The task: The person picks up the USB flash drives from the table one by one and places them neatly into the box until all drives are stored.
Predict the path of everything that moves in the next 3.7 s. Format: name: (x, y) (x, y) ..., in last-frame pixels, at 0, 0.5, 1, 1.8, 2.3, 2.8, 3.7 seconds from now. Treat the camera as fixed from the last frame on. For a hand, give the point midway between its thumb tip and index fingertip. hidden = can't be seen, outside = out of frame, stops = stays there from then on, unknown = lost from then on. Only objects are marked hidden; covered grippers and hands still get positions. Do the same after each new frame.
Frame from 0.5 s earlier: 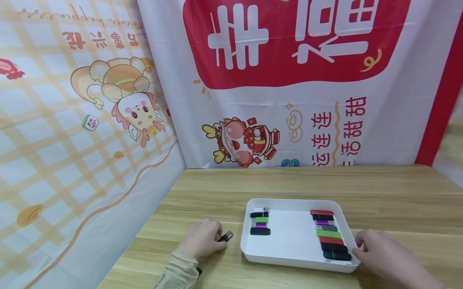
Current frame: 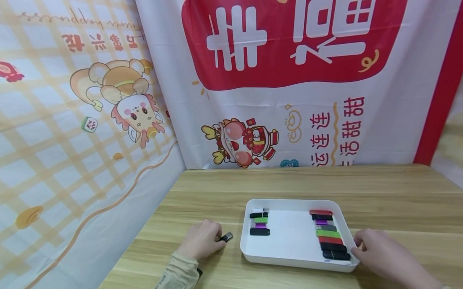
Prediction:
black USB flash drive with metal plug: (226, 238) (225, 238) (224, 238) (230, 228) (254, 224) (259, 235) (259, 237)
left hand: (219, 242) (219, 243) (216, 244) (224, 233) (248, 227) (251, 236) (248, 237)

